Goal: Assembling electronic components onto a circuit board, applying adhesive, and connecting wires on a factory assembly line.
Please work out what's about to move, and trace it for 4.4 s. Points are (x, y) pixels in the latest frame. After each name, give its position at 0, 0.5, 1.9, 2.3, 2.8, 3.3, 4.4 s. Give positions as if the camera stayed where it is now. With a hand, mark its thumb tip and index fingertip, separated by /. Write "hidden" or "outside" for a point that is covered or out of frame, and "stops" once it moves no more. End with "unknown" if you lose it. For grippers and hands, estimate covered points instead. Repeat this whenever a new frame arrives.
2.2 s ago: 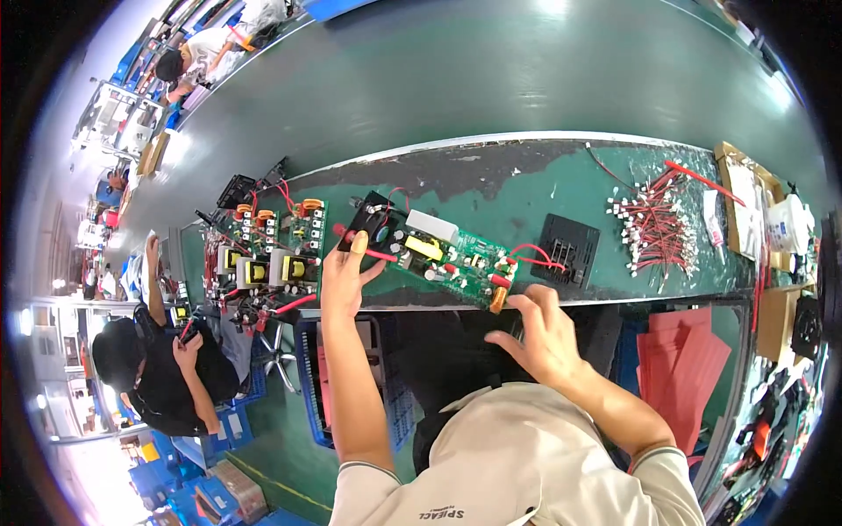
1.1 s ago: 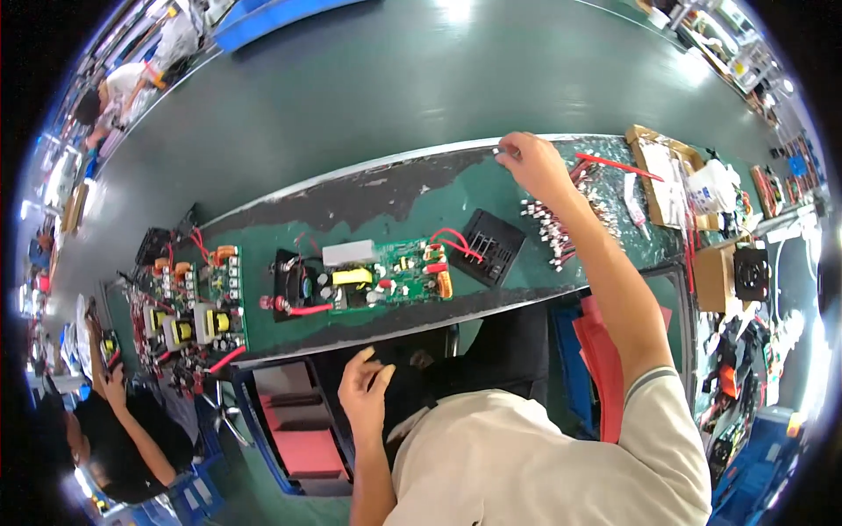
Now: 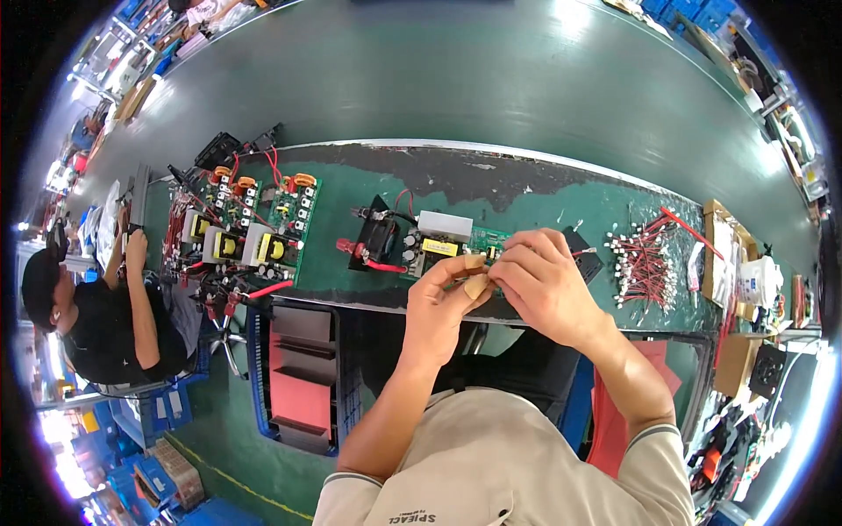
red and black connector wire: (488, 270) (478, 297) (473, 244) (489, 245) (511, 257) (479, 246) (475, 249)
left hand: (481, 277)/(479, 257) (464, 292)/(466, 277) (462, 295)/(452, 271) stops
right hand: (507, 280)/(501, 271) (495, 305)/(489, 293) (493, 251)/(487, 244) (511, 249)/(504, 241) (529, 262)/(527, 253) (507, 261)/(490, 246) (498, 262)/(478, 251)

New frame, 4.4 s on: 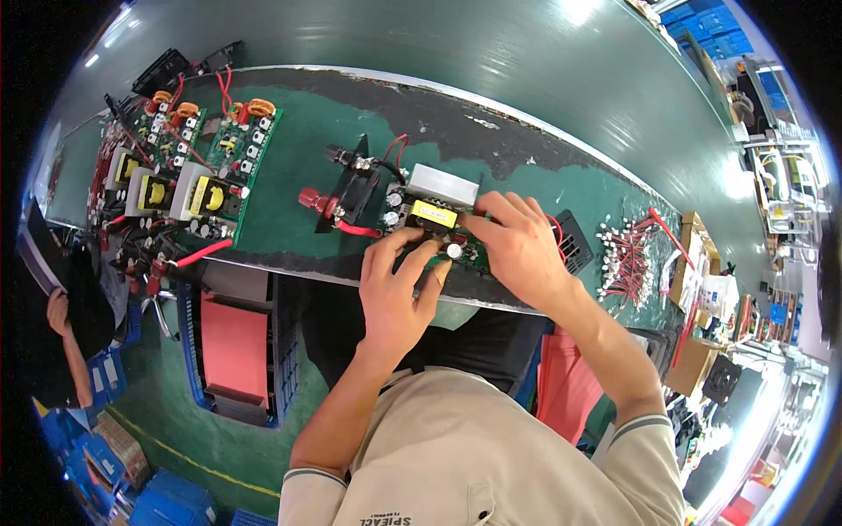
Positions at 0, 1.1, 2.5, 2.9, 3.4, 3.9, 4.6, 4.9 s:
green circuit board with fan: (446, 221) (431, 222) (429, 218) (432, 216) stops
black plastic end panel: (570, 242) (570, 242) (570, 242) (570, 242) (548, 238) (578, 226) stops
red and black connector wire: (466, 218) (451, 217) (449, 215) (478, 210) (503, 214) (511, 215) (510, 211) (516, 220)
left hand: (440, 269)/(438, 242) (432, 266)/(427, 239) (434, 269)/(423, 237) (438, 264)/(427, 238) (491, 221)/(502, 203) (506, 225)/(509, 213) (505, 214)/(511, 201) (506, 222)/(519, 217)
right hand: (489, 237)/(469, 221) (467, 242)/(459, 229) (473, 235)/(458, 219) (578, 218)/(585, 189) (550, 257)/(595, 234) (534, 229)/(537, 209) (535, 223)/(530, 217) (541, 226)/(538, 219)

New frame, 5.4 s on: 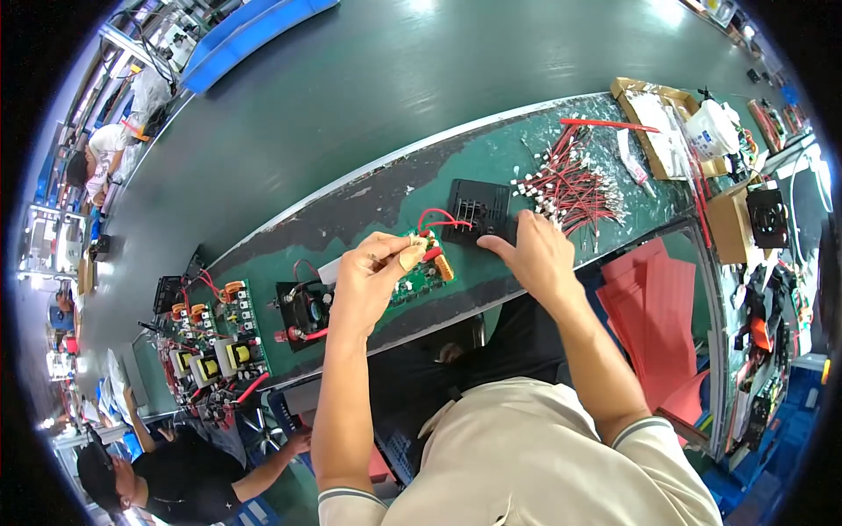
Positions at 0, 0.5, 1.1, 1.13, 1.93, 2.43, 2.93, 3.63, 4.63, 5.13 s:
black plastic end panel: (478, 213) (470, 197) (438, 192) (437, 195) (421, 204) (418, 211) (419, 223) (428, 210) (426, 210) (421, 207)
red and black connector wire: (405, 250) (430, 257) (399, 242) (400, 242) (403, 243) (401, 251) (400, 250) (418, 249) (413, 243) (410, 243)
left hand: (418, 252)/(419, 238) (440, 261)/(441, 248) (410, 239)/(409, 224) (411, 237)/(410, 223) (411, 238)/(412, 226) (407, 244)/(410, 234) (400, 244)/(404, 235) (417, 263)/(422, 244) (408, 245)/(407, 233) (408, 241)/(409, 224)
right hand: (487, 240)/(523, 227) (488, 221)/(506, 198) (462, 216)/(456, 185) (460, 217)/(452, 187) (448, 236)/(432, 213) (445, 247)/(428, 211) (442, 249)/(427, 222) (439, 253)/(435, 228) (442, 242)/(430, 205) (441, 239)/(427, 206)

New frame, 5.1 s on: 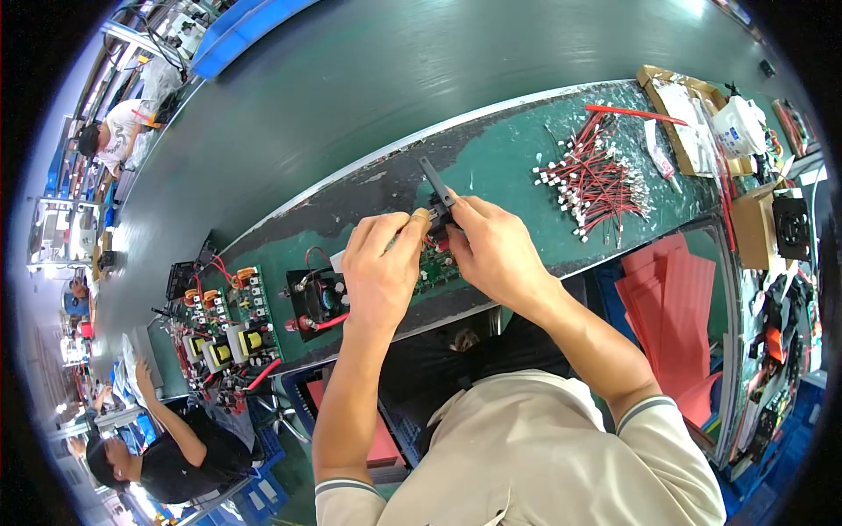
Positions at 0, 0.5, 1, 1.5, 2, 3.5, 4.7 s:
black plastic end panel: (438, 195) (437, 195) (436, 195) (436, 194) (437, 194) (462, 206) (462, 206)
red and black connector wire: (426, 230) (422, 229) (424, 229) (426, 228) (424, 228) (425, 249) (425, 249)
red and black connector wire: hidden hidden hidden hidden hidden (577, 168) (532, 264)
left hand: (424, 230)/(425, 213) (418, 230)/(421, 210) (421, 226)/(422, 209) (422, 225)/(423, 211) (421, 226)/(421, 211) (496, 386)/(493, 373) (506, 305)/(502, 279)
right hand: (459, 230)/(445, 195) (456, 225)/(447, 201) (456, 224)/(444, 189) (457, 225)/(445, 191) (455, 224)/(448, 200) (579, 168)/(579, 151) (562, 221)/(560, 206)

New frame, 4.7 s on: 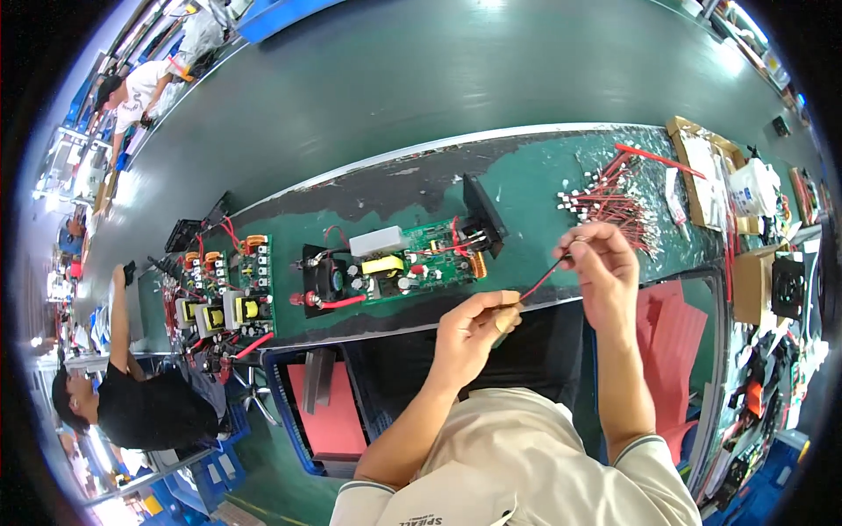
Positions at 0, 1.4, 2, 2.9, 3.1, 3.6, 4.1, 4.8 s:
red adhesive applicator stick: (730, 247) (730, 247) (730, 247) (730, 247) (730, 247) (730, 247) (730, 229) (719, 246)
left hand: (510, 316)/(509, 290) (345, 300)/(283, 269) (433, 296)/(388, 228) (437, 293)/(388, 237) (443, 295)/(392, 237) (249, 304)/(246, 288) (271, 305)/(260, 286) (272, 292)/(260, 281)
right hand: (577, 244)/(578, 229) (499, 239)/(505, 217) (468, 288)/(495, 243) (461, 294)/(495, 251) (464, 297)/(503, 247) (726, 267)/(742, 251) (743, 238)/(746, 235) (711, 274)/(704, 267)

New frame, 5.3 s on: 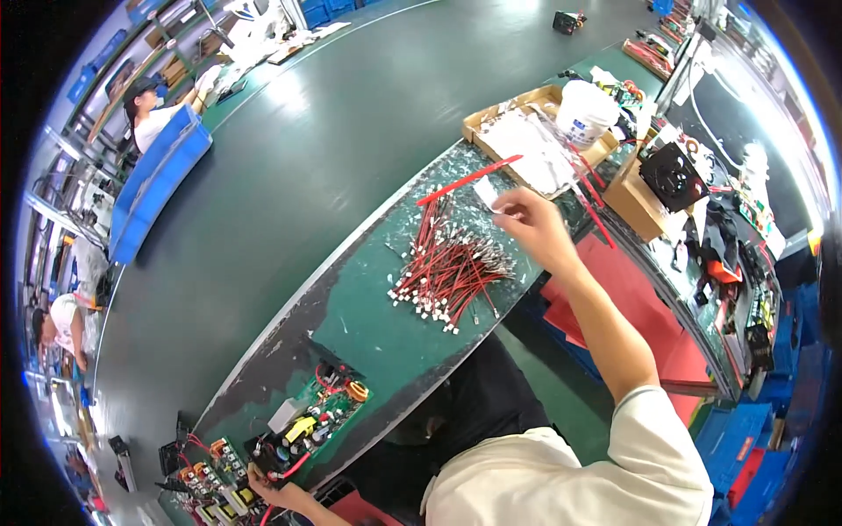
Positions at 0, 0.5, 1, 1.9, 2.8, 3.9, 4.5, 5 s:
red adhesive applicator stick: (584, 201) (584, 201) (580, 198) (557, 72) (563, 69) (548, 72) (550, 66) (550, 60)
right hand: (493, 224)/(493, 210) (536, 263)/(541, 242) (581, 243)/(587, 231) (576, 40)/(584, 48) (572, 32)/(581, 41) (556, 37)/(565, 46) (560, 33)/(567, 42) (556, 16)/(566, 29)

